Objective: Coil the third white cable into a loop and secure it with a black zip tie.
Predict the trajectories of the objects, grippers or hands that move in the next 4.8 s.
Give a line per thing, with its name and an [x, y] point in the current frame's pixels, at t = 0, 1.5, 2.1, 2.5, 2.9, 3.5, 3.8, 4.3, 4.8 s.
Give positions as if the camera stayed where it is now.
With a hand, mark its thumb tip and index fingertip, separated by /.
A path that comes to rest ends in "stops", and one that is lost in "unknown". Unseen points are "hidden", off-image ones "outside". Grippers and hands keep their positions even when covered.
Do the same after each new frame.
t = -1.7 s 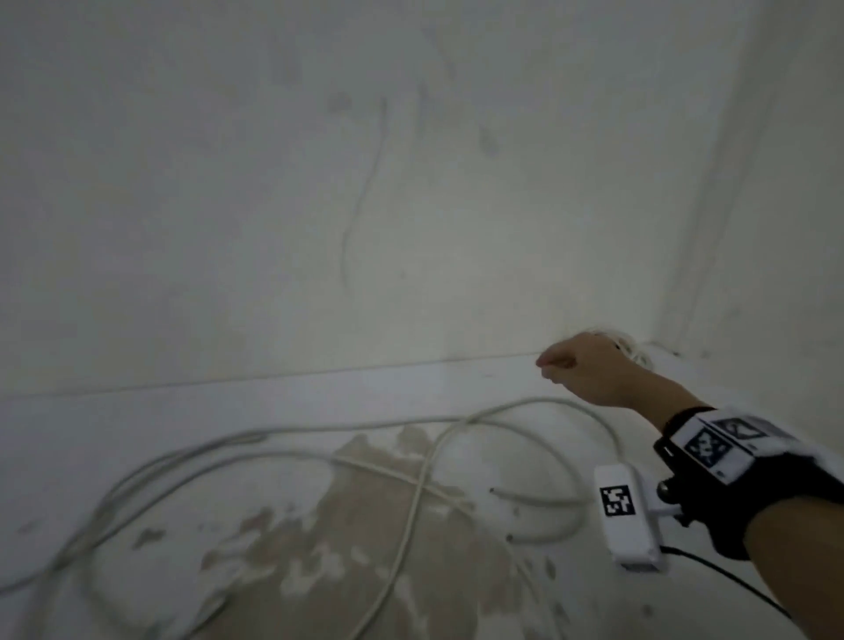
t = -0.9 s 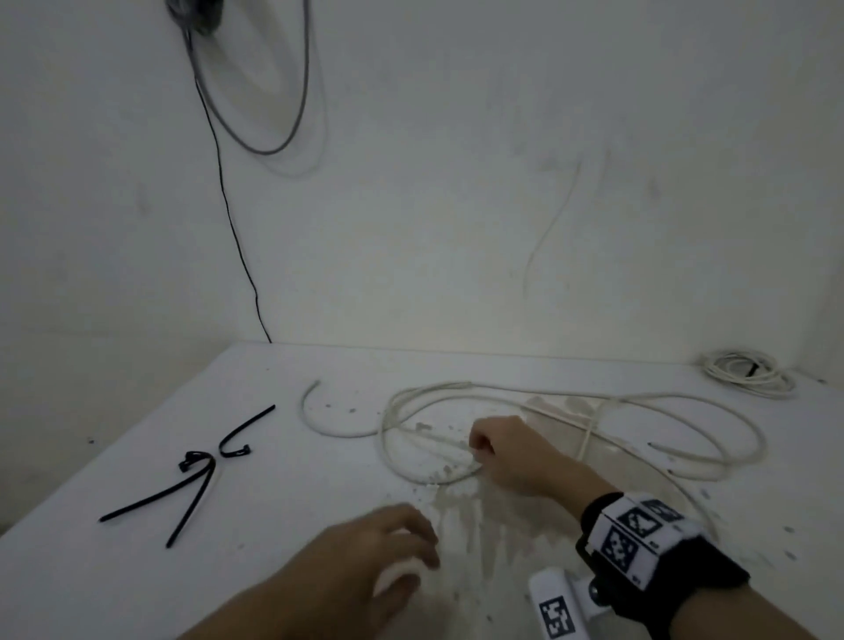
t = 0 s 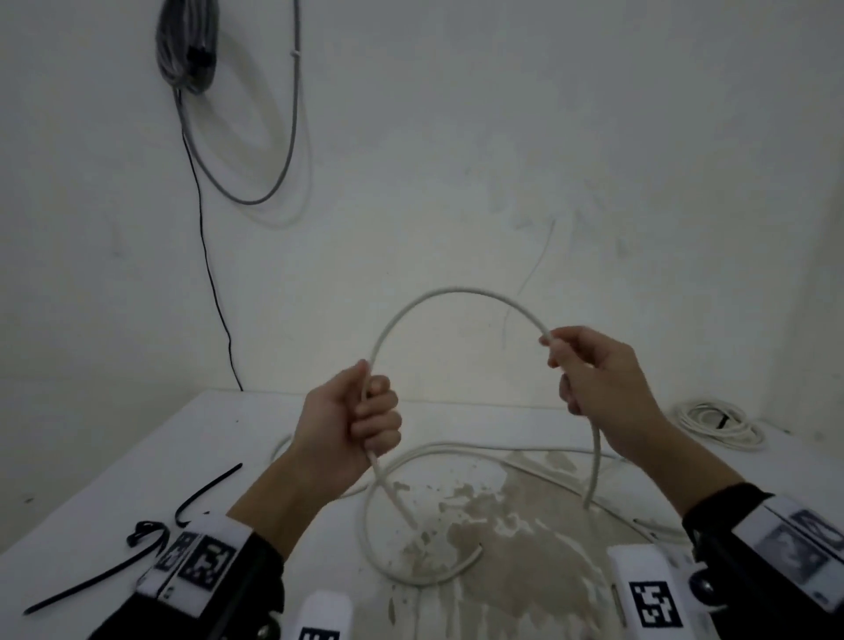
white cable: [459, 290] [422, 405] [405, 471] [439, 501] [405, 439] [364, 353] [387, 369] [376, 407] [409, 419]
left hand: [380, 361]/[373, 391] [364, 401]/[340, 366] [399, 397]/[412, 399] [430, 446]/[446, 456] [373, 366]/[368, 406] [337, 341]/[367, 353] [409, 371]/[406, 407] [372, 366]/[376, 405] [389, 342]/[391, 372]
right hand: [555, 340]/[541, 346] [474, 367]/[460, 399] [431, 434]/[433, 463] [422, 442]/[435, 458] [460, 397]/[465, 411] [434, 414]/[445, 427] [400, 418]/[411, 414] [455, 374]/[464, 395] [440, 350]/[437, 410]

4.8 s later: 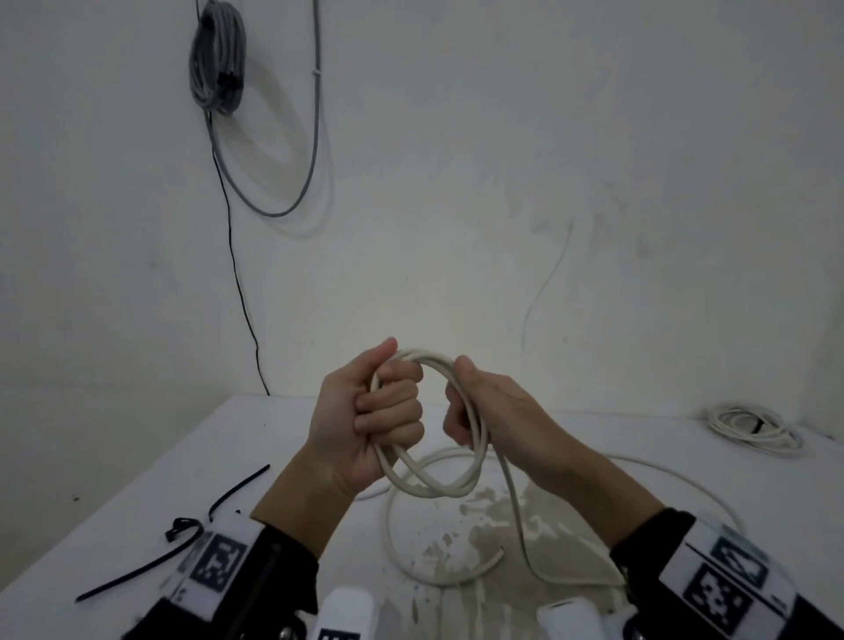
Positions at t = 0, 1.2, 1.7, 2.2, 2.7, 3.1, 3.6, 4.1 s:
white cable: [430, 422] [459, 424] [327, 327] [427, 387] [434, 400] [450, 414] [458, 425] [397, 362]
left hand: [409, 346]/[411, 374] [422, 345]/[403, 384] [251, 289]/[272, 311] [421, 363]/[430, 414] [393, 350]/[406, 376] [395, 341]/[409, 404] [422, 349]/[419, 391] [335, 319]/[346, 353]
right hand: [458, 353]/[456, 411] [469, 359]/[467, 408] [483, 454]/[479, 459] [438, 378]/[453, 353] [477, 350]/[450, 398] [472, 340]/[504, 392] [472, 343]/[481, 395] [453, 454]/[444, 385]

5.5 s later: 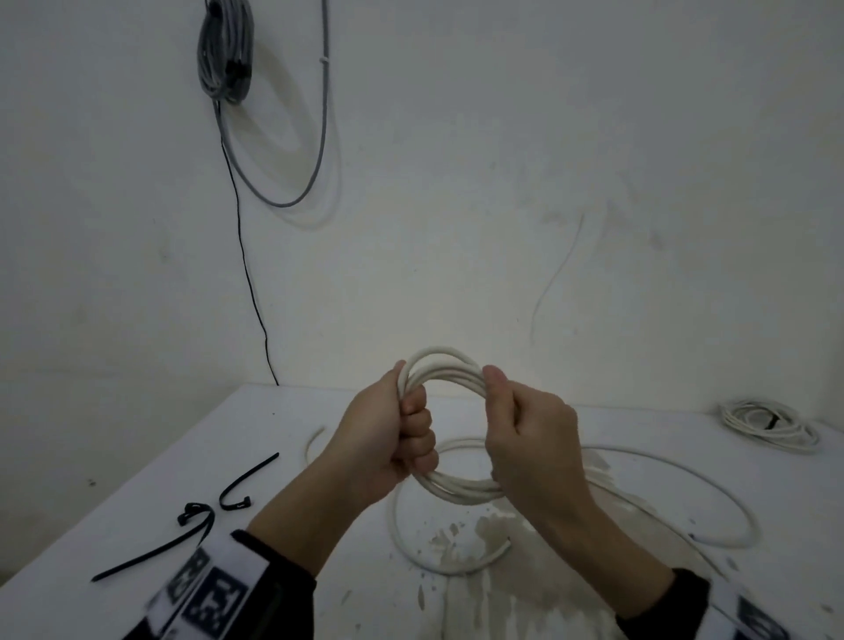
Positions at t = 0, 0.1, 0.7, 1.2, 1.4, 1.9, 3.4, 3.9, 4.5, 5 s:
white cable: [452, 425] [453, 443] [464, 456] [445, 398] [459, 403] [464, 470] [355, 541] outside outside outside
black zip tie: [207, 532] [207, 532] [207, 532] [207, 532] [207, 532] [207, 532] [207, 532] [207, 532] [156, 595] [323, 485]
left hand: [409, 368]/[402, 411] [413, 378]/[394, 419] [418, 345]/[421, 405] [386, 328]/[423, 391] [399, 316]/[434, 383] [442, 355]/[423, 420] [332, 456]/[359, 487] [241, 573]/[213, 628] [155, 622]/outside [306, 547]/[291, 595]
right hand: [489, 367]/[503, 438] [492, 384]/[488, 448] [454, 439]/[456, 387] [440, 437]/[442, 419] [445, 424]/[455, 435] [490, 364]/[501, 437] [357, 468]/[363, 476] [236, 590]/[259, 607] [219, 563]/[214, 574] [365, 439]/[365, 449]

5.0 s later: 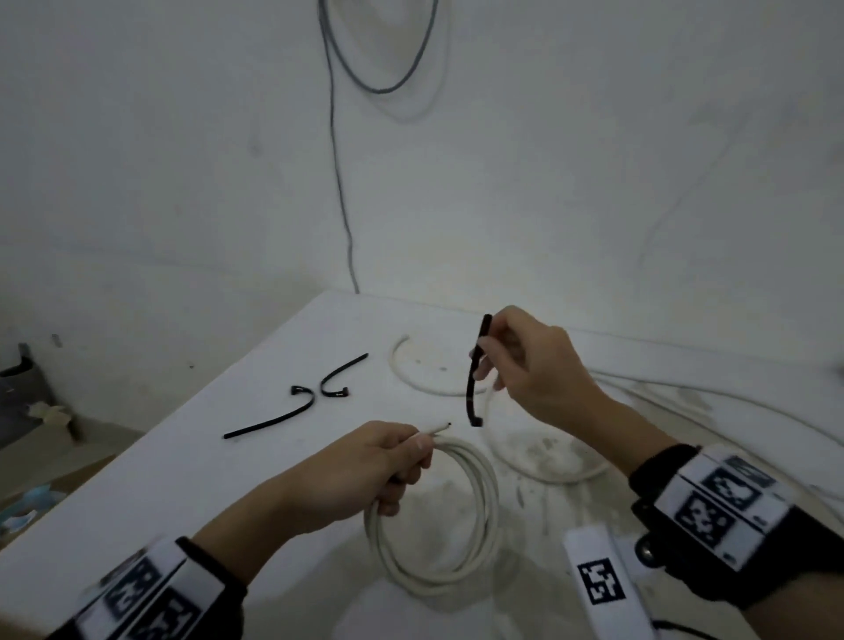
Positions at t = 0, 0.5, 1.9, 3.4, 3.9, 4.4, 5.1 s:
white cable: [434, 515] [629, 532] [653, 400] [717, 498] [731, 513] [683, 506] [669, 494]
black zip tie: [475, 369] [715, 370] [779, 393] outside outside outside [827, 413]
left hand: [433, 432]/[423, 471] [621, 437]/[615, 482] [642, 371]/[626, 395] [708, 435]/[676, 457] [722, 438]/[688, 467] [687, 429]/[671, 478] [680, 417]/[672, 454]
right hand: [485, 341]/[488, 349] [702, 357]/[721, 372] [716, 361]/[697, 389] [719, 400]/[701, 394] [750, 403]/[700, 394] [696, 389]/[662, 386] [677, 400]/[672, 381]

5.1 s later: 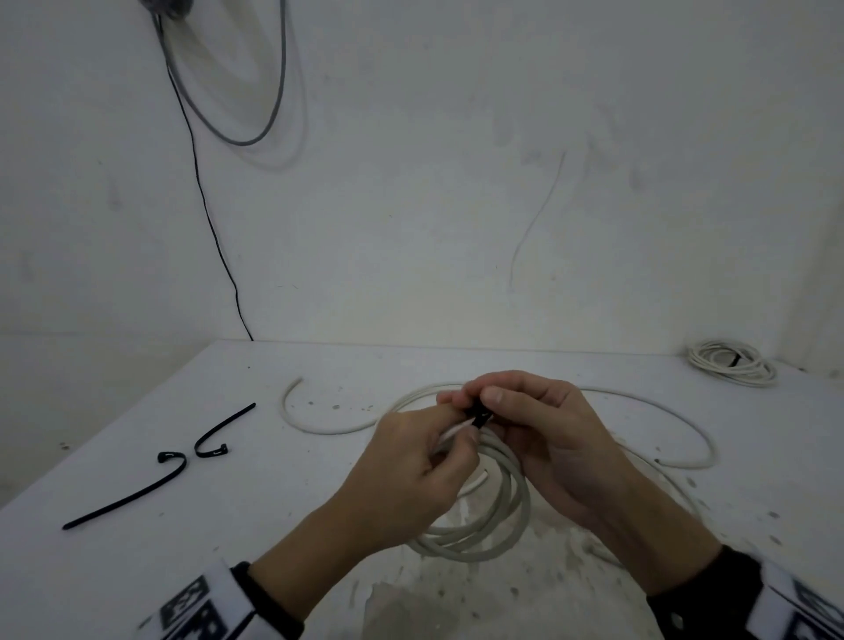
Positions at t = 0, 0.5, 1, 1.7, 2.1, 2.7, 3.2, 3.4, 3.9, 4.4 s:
white cable: [472, 499] [482, 498] [469, 514] [462, 451] [487, 480] [460, 511] [464, 517] [464, 512] [475, 522] [482, 543]
black zip tie: [480, 414] [460, 424] [476, 419] [468, 409] [472, 404] [428, 407] [444, 418] [438, 413] [453, 421] [467, 447]
left hand: [476, 425]/[477, 460] [453, 424]/[456, 469] [477, 459]/[463, 484] [473, 439]/[470, 446] [475, 424]/[463, 458] [424, 395]/[414, 442] [440, 393]/[465, 445] [431, 410]/[445, 465] [455, 408]/[440, 460] [463, 444]/[453, 490]
right hand: [471, 411]/[464, 395] [494, 404]/[467, 385] [483, 364]/[466, 358] [471, 427]/[464, 406] [501, 391]/[482, 367] [450, 427]/[442, 402] [454, 436]/[452, 402] [459, 447]/[452, 405] [501, 442]/[469, 412] [502, 443]/[497, 428]

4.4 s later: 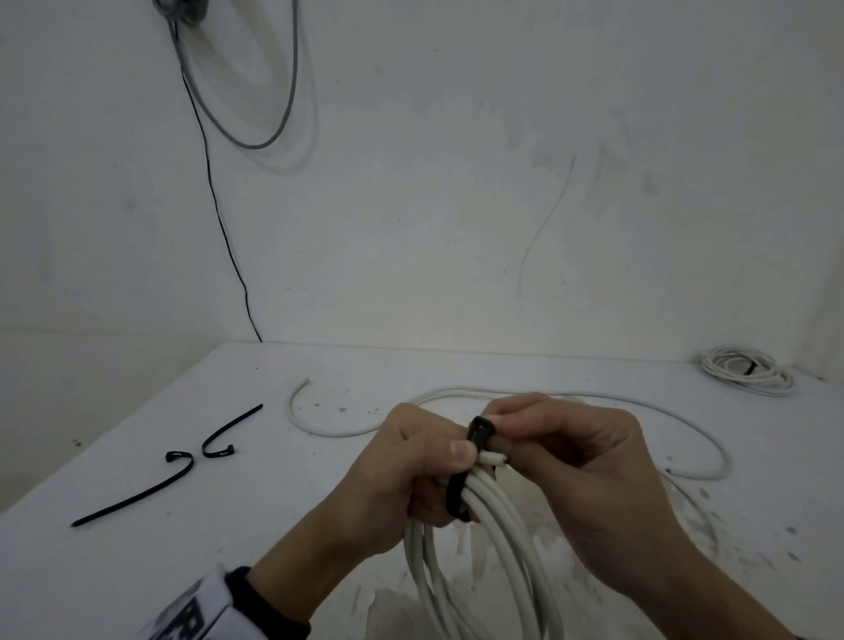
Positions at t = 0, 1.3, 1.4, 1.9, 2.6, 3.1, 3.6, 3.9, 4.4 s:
white cable: [485, 554] [459, 541] [458, 542] [451, 539] [482, 458] [488, 446] [490, 428] [491, 419] [495, 432]
black zip tie: [471, 455] [456, 435] [459, 435] [464, 446] [481, 408] [507, 421] [540, 451] [522, 422] [521, 428]
left hand: [467, 452]/[457, 499] [450, 420]/[429, 463] [445, 418]/[427, 465] [474, 446]/[463, 492] [475, 406]/[468, 440] [499, 424]/[479, 419] [495, 414]/[521, 399] [481, 395]/[503, 381] [475, 398]/[492, 374]
right hand: [507, 452]/[502, 437] [508, 480]/[476, 438] [524, 482]/[487, 439] [471, 447]/[460, 403] [506, 401]/[497, 429] [500, 411]/[492, 394] [502, 409]/[506, 400] [505, 407]/[537, 390] [503, 433]/[500, 380]

